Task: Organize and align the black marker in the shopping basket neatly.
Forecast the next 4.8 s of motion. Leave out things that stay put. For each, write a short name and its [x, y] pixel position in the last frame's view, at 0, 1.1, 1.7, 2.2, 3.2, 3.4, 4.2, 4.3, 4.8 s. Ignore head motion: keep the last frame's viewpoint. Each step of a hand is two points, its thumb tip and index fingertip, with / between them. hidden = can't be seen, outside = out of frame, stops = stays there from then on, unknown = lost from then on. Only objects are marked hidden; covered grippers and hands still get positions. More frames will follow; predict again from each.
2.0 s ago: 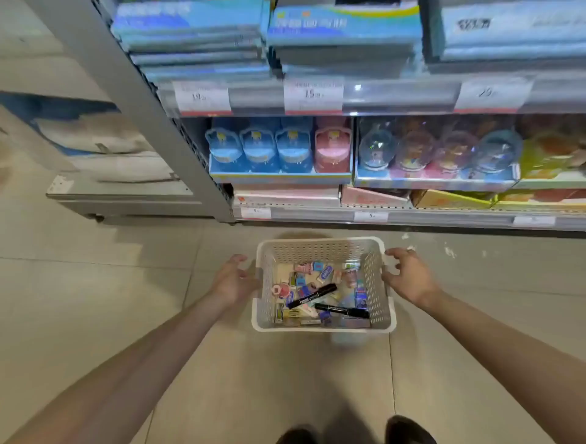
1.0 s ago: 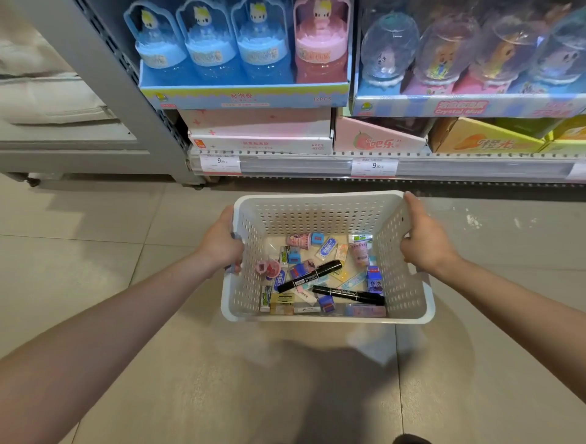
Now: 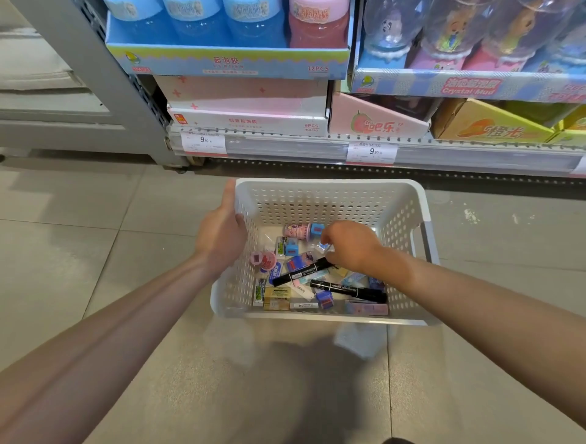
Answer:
black marker: [303, 272] [273, 260] [290, 277] [296, 257] [286, 229] stops
right hand: [328, 251]/[323, 240] [298, 241]/[283, 225] [314, 262]/[303, 251] [320, 245]/[315, 239] [326, 240]/[317, 229] [327, 239]/[319, 231] [325, 231]/[319, 227] [326, 230]/[313, 221] [328, 234]/[317, 227]

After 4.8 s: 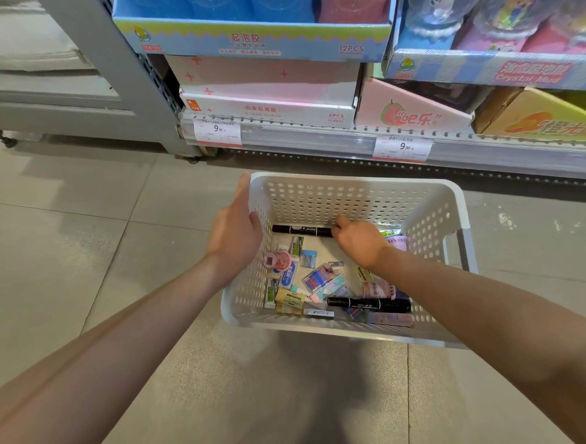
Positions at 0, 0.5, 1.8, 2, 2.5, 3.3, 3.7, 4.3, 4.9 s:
black marker: [369, 304] [369, 304] [338, 270] [320, 240] [297, 239] [304, 264] [305, 259] [302, 240] [304, 237]
right hand: [347, 234]/[335, 226] [339, 227]/[343, 234] [326, 268]/[330, 267] [317, 243]/[319, 244] [305, 252]/[295, 242] [307, 278]/[294, 278] [301, 269]/[296, 261] [320, 249]/[311, 232] [325, 241]/[317, 227]

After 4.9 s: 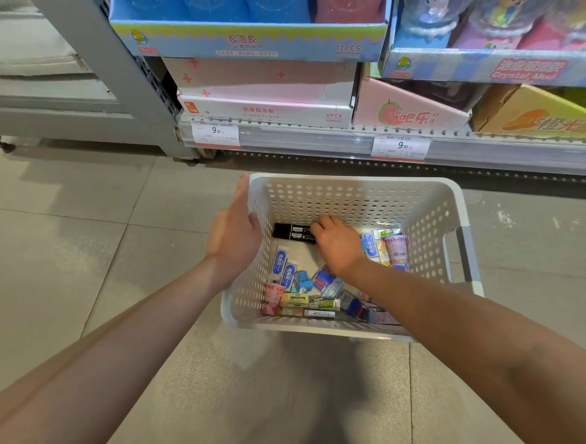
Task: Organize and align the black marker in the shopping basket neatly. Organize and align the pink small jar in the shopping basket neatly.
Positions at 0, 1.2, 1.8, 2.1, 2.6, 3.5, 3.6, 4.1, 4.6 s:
small pink jar: [396, 248] [396, 248] [396, 248] hidden hidden [389, 285] [389, 286] [364, 242] [363, 235]
right hand: [324, 241]/[317, 228] [337, 237]/[338, 233] [359, 238]/[352, 230] [376, 249]/[380, 232] [376, 257]/[371, 238] [367, 281]/[365, 269] [367, 285]/[367, 269] [353, 235]/[370, 245] [349, 237]/[364, 232]

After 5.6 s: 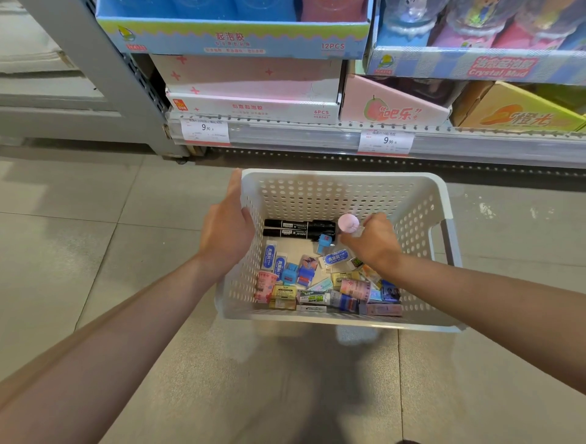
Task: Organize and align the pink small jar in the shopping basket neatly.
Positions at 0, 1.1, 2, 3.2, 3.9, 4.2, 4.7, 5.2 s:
small pink jar: [355, 288] [379, 233] [374, 227] stops
small pink jar: [266, 286] [266, 286] [266, 286] [266, 286] [265, 293] [267, 292] [291, 258] [341, 245]
right hand: [340, 233]/[362, 225] [363, 244]/[372, 235] [364, 229]/[378, 217] [341, 254]/[347, 251] [266, 285]/[263, 272] [265, 288]/[264, 270] [283, 264]/[286, 250] [380, 229]/[379, 221]

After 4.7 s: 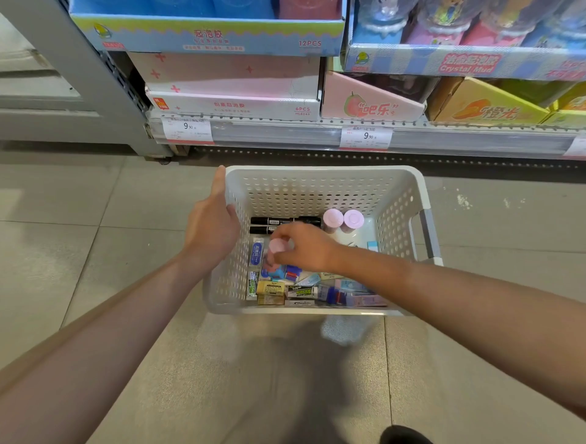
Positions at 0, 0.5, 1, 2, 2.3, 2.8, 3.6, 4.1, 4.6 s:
small pink jar: [277, 251] [324, 236] [368, 222] hidden hidden hidden hidden hidden hidden
right hand: [269, 260]/[273, 246] [363, 222]/[362, 215] [376, 217]/[375, 208] [360, 234]/[367, 220] [369, 225]/[364, 219] [362, 227]/[360, 219] [358, 228]/[358, 226] [356, 225]/[361, 215] [349, 223]/[367, 228]

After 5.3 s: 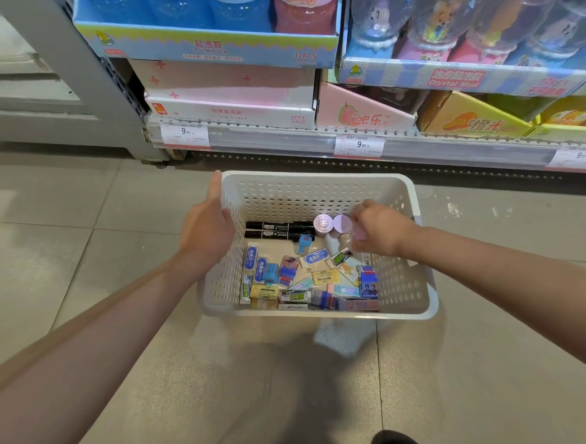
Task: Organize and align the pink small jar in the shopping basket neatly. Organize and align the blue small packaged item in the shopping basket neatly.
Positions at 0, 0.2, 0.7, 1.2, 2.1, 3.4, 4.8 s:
small pink jar: [358, 230] [360, 218] [357, 221] [354, 222] [357, 222] [362, 224] [362, 224]
right hand: [354, 243]/[357, 229] [372, 229]/[366, 221] [368, 220]/[366, 220] [363, 226]/[357, 220] [362, 226]/[360, 224] [260, 258]/[247, 246] [271, 251]/[267, 244]

